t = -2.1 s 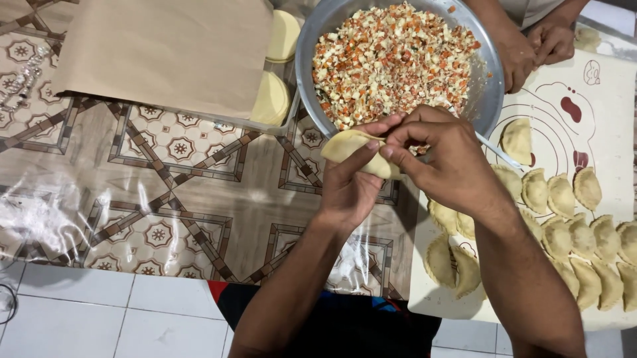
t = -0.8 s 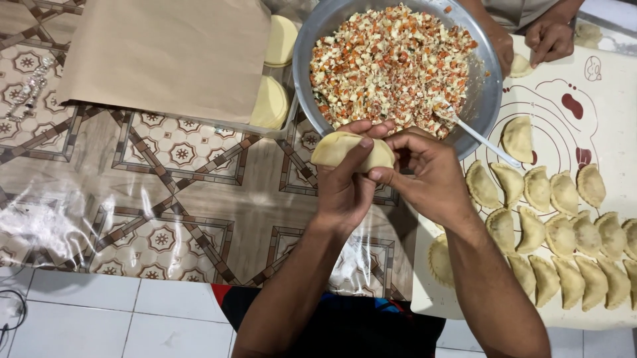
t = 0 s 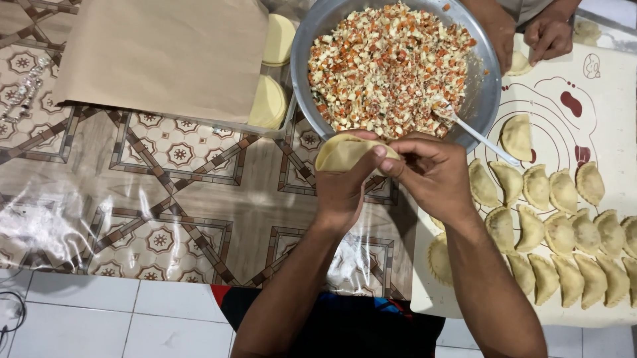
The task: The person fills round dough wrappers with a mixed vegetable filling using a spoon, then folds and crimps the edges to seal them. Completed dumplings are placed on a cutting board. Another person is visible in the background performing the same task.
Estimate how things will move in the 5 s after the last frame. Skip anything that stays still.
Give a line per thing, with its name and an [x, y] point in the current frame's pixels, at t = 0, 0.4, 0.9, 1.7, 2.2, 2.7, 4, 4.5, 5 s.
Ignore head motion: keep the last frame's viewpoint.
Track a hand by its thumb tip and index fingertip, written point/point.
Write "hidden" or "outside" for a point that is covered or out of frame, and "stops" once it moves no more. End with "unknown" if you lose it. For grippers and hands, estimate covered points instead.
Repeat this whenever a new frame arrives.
folded half-moon dumpling: [352, 154] [350, 153] [354, 154] [357, 157] [373, 157] [376, 163] [377, 177] [377, 179] [375, 183]
left hand: [380, 148]/[368, 134] [376, 144]/[366, 128] [379, 145]/[369, 130] [386, 152]/[375, 134] [362, 140]/[378, 132] [377, 158]/[381, 138] [358, 181]/[347, 175] [353, 173]/[345, 165] [358, 179]/[359, 171]
right hand: [376, 161]/[382, 153] [385, 156]/[401, 146] [388, 155]/[405, 141] [384, 158]/[387, 146] [373, 162]/[376, 142] [377, 166]/[376, 145] [372, 196]/[373, 164] stops

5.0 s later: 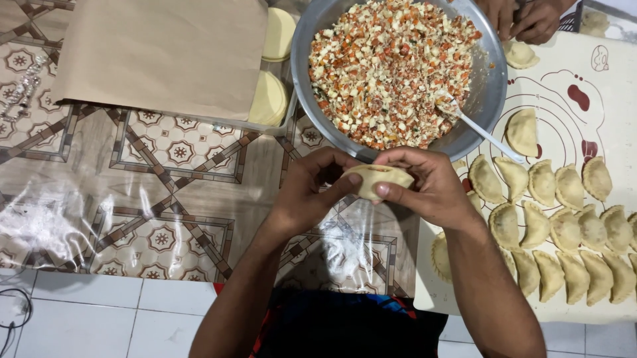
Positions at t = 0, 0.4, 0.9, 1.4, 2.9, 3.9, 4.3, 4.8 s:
folded half-moon dumpling: [378, 181] [377, 182] [375, 183] [375, 179] [449, 177] [629, 132] [636, 128] [605, 176]
white plastic spoon: [479, 128] [479, 128] [479, 128] [479, 128] [479, 128] [479, 128] [479, 128] [481, 115]
left hand: [361, 177]/[362, 170] [371, 175]/[369, 164] [376, 174]/[372, 167] [367, 169]/[362, 158] [432, 160]/[430, 161] [633, 118]/[620, 116] [633, 108]/[626, 116] [528, 129]/[528, 115]
right hand: [379, 191]/[377, 166] [380, 182]/[375, 165] [379, 174]/[373, 164] [389, 159]/[379, 155] [464, 161]/[455, 154] outside outside [626, 176]/[621, 165]

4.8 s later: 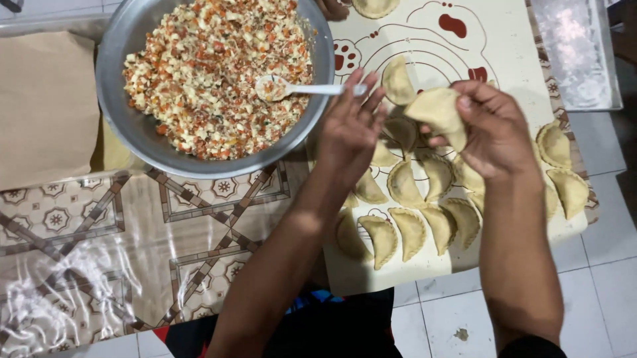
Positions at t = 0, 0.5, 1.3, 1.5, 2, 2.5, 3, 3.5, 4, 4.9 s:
folded half-moon dumpling: [438, 113] [370, 128] [412, 96] [423, 78] [419, 32] [414, 27] [412, 35] [412, 38] hidden hidden
white plastic spoon: [310, 88] [255, 134] [259, 140] stops
brown paper sheet: [45, 109] [45, 109] [45, 109] [45, 109] [45, 109] [45, 109] [45, 109] [45, 109] [45, 109] [82, 116]
left hand: [351, 89]/[362, 72] [249, 173]/[275, 165] [410, 90]/[409, 85] [420, 75]/[417, 70] [411, 23]/[404, 16] [393, 19]/[398, 14] [381, 28]/[396, 26] [383, 27]/[380, 17] [330, 183]/[338, 165] [82, 181]/[68, 166]
right hand: [454, 108]/[449, 98] [387, 114]/[378, 107] [419, 121]/[424, 84] [431, 105]/[442, 66] [440, 48]/[443, 22] [433, 38]/[438, 20] [432, 42]/[431, 28] [441, 41]/[436, 32] [359, 36]/[364, 30] [92, 129]/[95, 141]

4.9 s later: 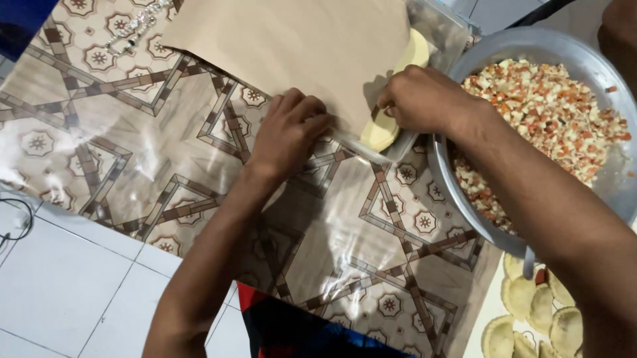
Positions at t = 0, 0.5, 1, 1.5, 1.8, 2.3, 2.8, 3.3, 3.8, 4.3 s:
brown paper sheet: [299, 48] [289, 41] [267, 33] [257, 22] [254, 11] [255, 8] [255, 11] [256, 16] [279, 26] [293, 47]
round dough wrapper: hidden [352, 75] [352, 75] [337, 54] [338, 44] [339, 36] [338, 34] [332, 28] [350, 52] [517, 250]
left hand: [329, 135]/[333, 117] [298, 102]/[299, 100] [275, 100]/[279, 104] [261, 100]/[263, 103] [251, 96]/[253, 103] [245, 97]/[246, 101] [245, 98]/[245, 100] [247, 96]/[249, 99] [261, 98]/[261, 96] [346, 161]/[343, 151]
right hand: [399, 113]/[380, 118] [399, 109]/[393, 109] [390, 66]/[379, 71] [362, 35]/[355, 33] [354, 39]/[351, 35] [354, 40]/[351, 33] [353, 38]/[355, 39] [369, 52]/[368, 55] [381, 65]/[380, 71] [483, 200]/[460, 197]

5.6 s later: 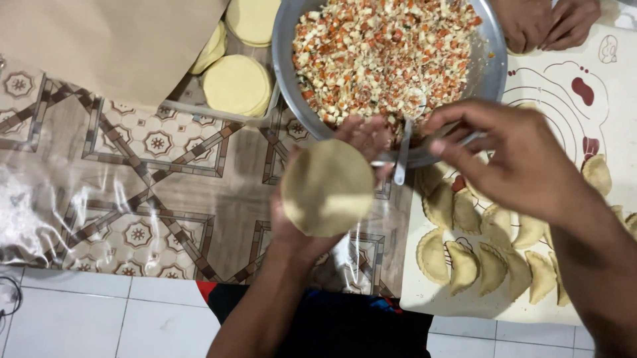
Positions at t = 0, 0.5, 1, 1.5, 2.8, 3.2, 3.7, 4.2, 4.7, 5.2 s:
round dough wrapper: [327, 187] [358, 131] [368, 132] [373, 127] [357, 123] [352, 121] [361, 127] [366, 135] [369, 127] [367, 115]
left hand: [299, 149]/[358, 115] [326, 81]/[394, 50] [338, 84]/[402, 55] [333, 89]/[396, 63] [312, 92]/[361, 52] [305, 87]/[358, 48] [318, 81]/[378, 53] [329, 85]/[390, 59] [326, 85]/[391, 63] [322, 78]/[380, 50]
right hand: [434, 150]/[425, 131] [402, 127]/[402, 96] [405, 119]/[408, 108] [416, 112]/[425, 89] [337, 191]/[345, 160] [341, 230]/[343, 177] [412, 177]/[419, 161] [402, 117]/[406, 113] [396, 109]/[398, 100] [364, 168]/[370, 148]

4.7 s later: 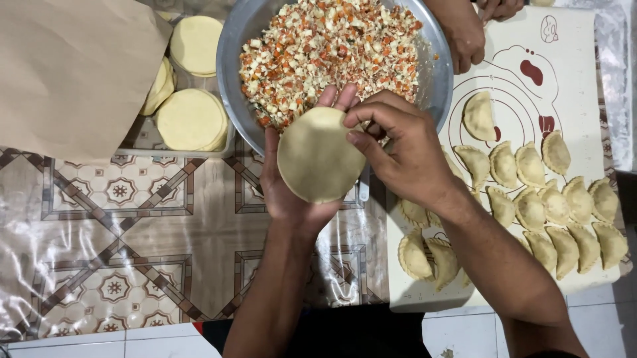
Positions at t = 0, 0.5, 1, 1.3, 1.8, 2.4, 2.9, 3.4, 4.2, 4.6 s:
white plastic spoon: [364, 185] [366, 171] [367, 160] [380, 131] [399, 103] [375, 117] [364, 119] [381, 108] [393, 92] [448, 77]
round dough wrapper: [321, 154] [317, 144] [282, 121] [276, 121] [280, 122] [277, 116] [275, 116] [273, 116] [266, 117] [265, 115]
left hand: [270, 123]/[333, 88] [265, 117]/[322, 74] [236, 99]/[278, 53] [227, 101]/[273, 53] [238, 95]/[277, 56] [232, 92]/[275, 54] [230, 93]/[273, 51] [226, 93]/[270, 51] [216, 93]/[261, 54] [218, 92]/[261, 52]
right hand: [345, 133]/[345, 124] [323, 196]/[325, 176] [364, 158]/[368, 152] [378, 162]/[383, 153] [427, 104]/[412, 96] [383, 115]/[375, 112] [374, 116]/[364, 113] [386, 105]/[383, 104] [413, 98]/[412, 90] [463, 86]/[468, 72]

